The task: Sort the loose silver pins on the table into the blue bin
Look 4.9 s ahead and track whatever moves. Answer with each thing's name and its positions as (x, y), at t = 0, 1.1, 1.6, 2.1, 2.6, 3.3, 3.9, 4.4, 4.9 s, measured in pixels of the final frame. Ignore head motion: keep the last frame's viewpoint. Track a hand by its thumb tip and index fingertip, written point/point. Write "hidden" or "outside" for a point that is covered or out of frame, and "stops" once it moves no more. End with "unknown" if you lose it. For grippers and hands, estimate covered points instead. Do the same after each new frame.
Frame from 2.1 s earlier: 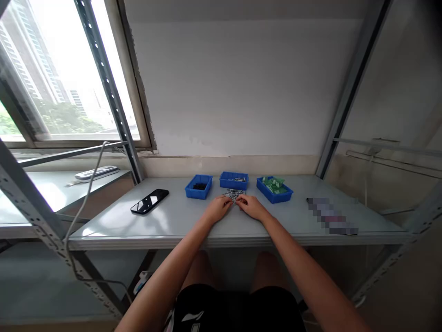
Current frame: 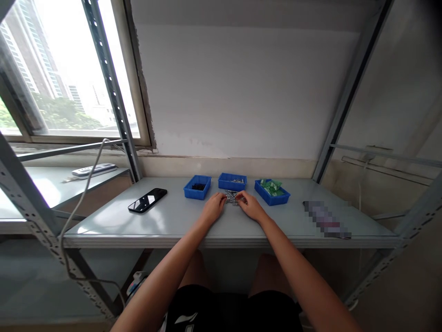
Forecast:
right hand: (239, 201)/(235, 198) (247, 192)/(243, 189) (246, 195)/(242, 193) (239, 195)/(235, 193) (233, 199)/(231, 201) (234, 194)/(232, 194) (235, 196)/(233, 196) (232, 199)/(231, 200) (235, 195)/(232, 194)

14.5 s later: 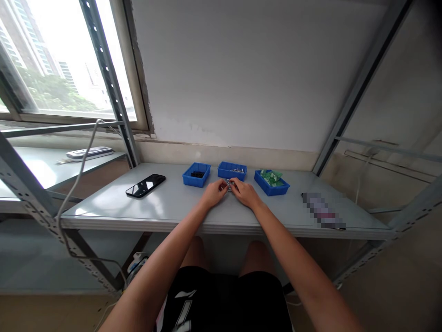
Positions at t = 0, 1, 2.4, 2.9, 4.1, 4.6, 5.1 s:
right hand: (232, 187)/(228, 182) (232, 188)/(231, 189) (240, 181)/(239, 180) (233, 187)/(231, 187) stops

